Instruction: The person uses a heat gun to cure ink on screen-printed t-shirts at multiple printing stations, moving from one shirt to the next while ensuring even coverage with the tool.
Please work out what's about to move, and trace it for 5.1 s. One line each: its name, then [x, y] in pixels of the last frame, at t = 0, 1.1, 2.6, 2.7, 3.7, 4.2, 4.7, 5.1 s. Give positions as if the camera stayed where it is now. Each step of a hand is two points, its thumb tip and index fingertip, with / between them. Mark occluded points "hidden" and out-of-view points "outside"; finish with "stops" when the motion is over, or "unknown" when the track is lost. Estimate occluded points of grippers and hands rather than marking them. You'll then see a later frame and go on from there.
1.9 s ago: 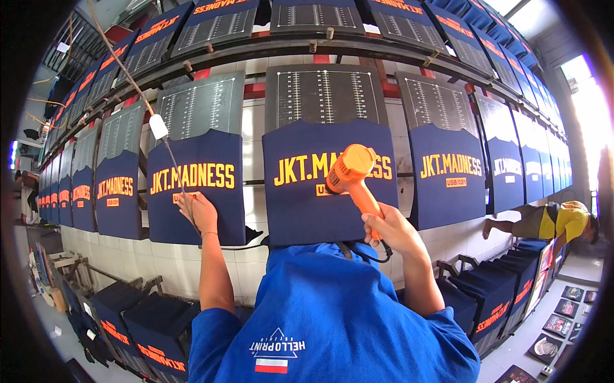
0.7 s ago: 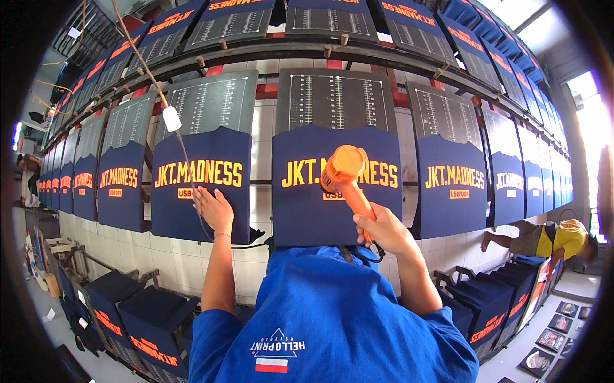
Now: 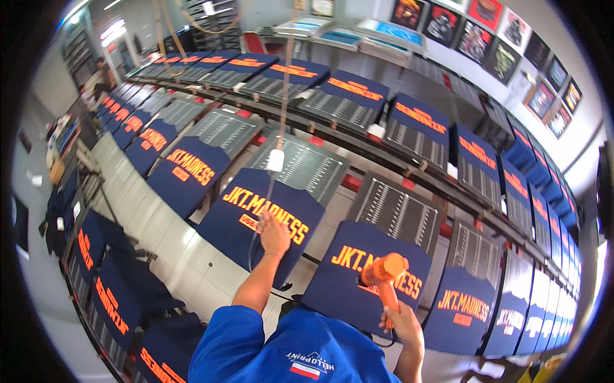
orange heat gun: [385, 276] [452, 304] [490, 286] [483, 286] [473, 286] [470, 295] stops
black power cord with white plug: [269, 196] [298, 234] [461, 311] [426, 310] [502, 292] stops
left hand: [283, 223]/[268, 212] [283, 252]/[288, 261] [356, 315]/[356, 326] [327, 310]/[331, 316] [367, 285]/[352, 276] [362, 283]/[346, 275] [365, 288]/[349, 281] unknown
right hand: [384, 308]/[384, 309] [440, 332]/[436, 325] [491, 305]/[486, 306] [485, 304]/[481, 306] [474, 305]/[471, 308] [472, 317]/[469, 319] [467, 319]/[465, 321] [467, 320]/[465, 321]

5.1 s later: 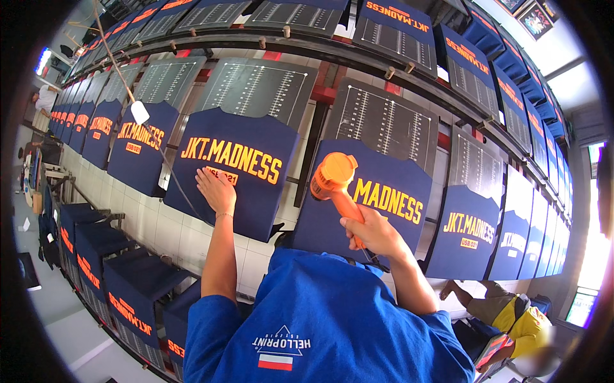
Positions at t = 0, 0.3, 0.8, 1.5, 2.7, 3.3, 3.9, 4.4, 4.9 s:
orange heat gun: [337, 183] [347, 184] [353, 177] [340, 187] [359, 182] [361, 176] [367, 167] [350, 186] [371, 192]
right hand: [342, 222]/[346, 224] [352, 221]/[355, 224] [355, 213]/[359, 217] [345, 224]/[349, 225] [362, 218]/[363, 222] [361, 212]/[363, 215] [365, 201]/[367, 205] [353, 222]/[354, 223] [372, 228]/[371, 229]

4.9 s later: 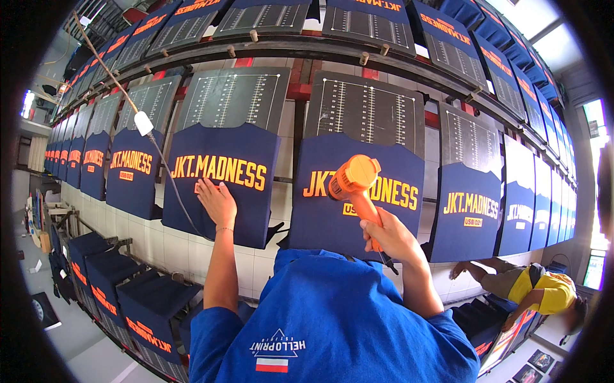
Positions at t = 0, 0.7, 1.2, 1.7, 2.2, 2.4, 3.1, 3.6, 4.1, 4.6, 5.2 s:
orange heat gun: [357, 186] [366, 165] [358, 165] [358, 184] [363, 185] [368, 186] [372, 173] [374, 162] [368, 186] [375, 170] [382, 166]
left hand: [221, 183]/[204, 178] [256, 175]/[241, 160] [267, 183]/[257, 166] [257, 172]/[243, 158] [248, 186]/[234, 174] [208, 188]/[194, 184] [234, 188]/[217, 178] [224, 182]/[207, 175] [213, 181]/[198, 176] [257, 183]/[243, 167] [191, 181]/[177, 181]
right hand: [362, 222]/[363, 223] [366, 200]/[369, 203] [359, 201]/[361, 204] [362, 221]/[363, 222] [364, 222]/[366, 222] [369, 223]/[371, 224] [372, 208]/[374, 213] [373, 197]/[375, 200] [372, 223]/[375, 225] [375, 205]/[377, 208] [381, 199]/[383, 205]

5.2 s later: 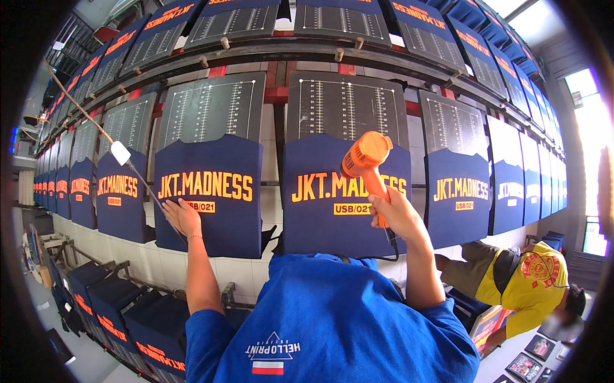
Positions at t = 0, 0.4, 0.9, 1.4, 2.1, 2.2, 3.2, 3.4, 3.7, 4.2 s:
orange heat gun: [367, 164] [370, 159] [365, 165] [366, 183] [378, 185] [378, 185] [379, 161] [380, 164] [381, 177] [382, 186]
left hand: [179, 199]/[165, 200] [208, 204]/[192, 202] [210, 208]/[193, 207] [206, 195]/[189, 195] [208, 207]/[192, 205] [209, 207]/[194, 206] [215, 201]/[198, 198] [209, 204]/[192, 200] [198, 206]/[184, 205] [219, 213]/[203, 206]
right hand: [370, 197]/[373, 202] [377, 191]/[377, 196] [378, 195]/[381, 200] [374, 220]/[377, 221] [384, 221]/[385, 222] [384, 220]/[384, 222] [381, 194]/[383, 199] [382, 198]/[383, 201] [384, 210]/[386, 214] [387, 220]/[388, 222]

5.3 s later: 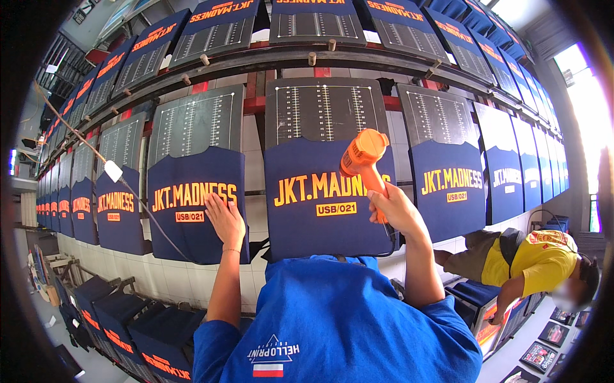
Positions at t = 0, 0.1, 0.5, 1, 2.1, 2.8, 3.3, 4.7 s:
orange heat gun: [366, 161] [365, 160] [366, 166] [372, 181] [375, 181] [376, 161] [373, 157] [386, 163]
left hand: [230, 202]/[212, 194] [230, 203]/[213, 193] [188, 205]/[173, 207] [223, 202]/[204, 198] unknown
right hand: [369, 192]/[371, 198] [369, 191]/[371, 197] [370, 199]/[373, 204] [375, 214]/[377, 217] [380, 213]/[382, 216] [381, 194]/[383, 196] [379, 188]/[382, 192] [388, 195]/[388, 198]

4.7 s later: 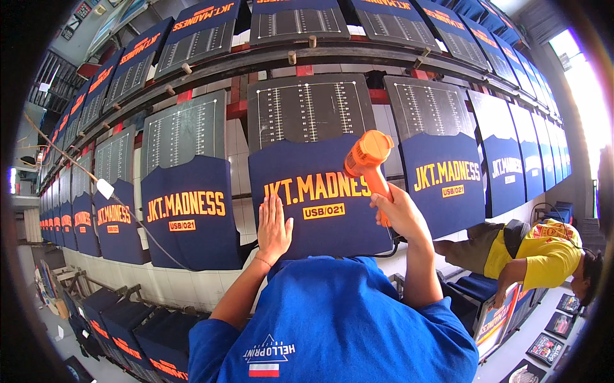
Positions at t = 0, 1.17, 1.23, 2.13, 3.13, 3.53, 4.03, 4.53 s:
orange heat gun: [369, 162] [378, 184] [379, 186] [382, 174] [397, 188] [396, 182] [391, 173] [389, 164]
left hand: [290, 218]/[277, 196] [281, 187]/[267, 169] [277, 179]/[263, 161] [285, 204]/[272, 183] [285, 197]/[273, 177] [289, 213]/[277, 192] [284, 230]/[272, 209] [285, 226]/[272, 205]
right hand: [373, 196]/[374, 198] [381, 219]/[382, 221] [381, 221]/[381, 223] [382, 207]/[381, 211] [393, 221]/[392, 223] [392, 213]/[391, 216] [389, 204]/[388, 208] [386, 196]/[384, 197]

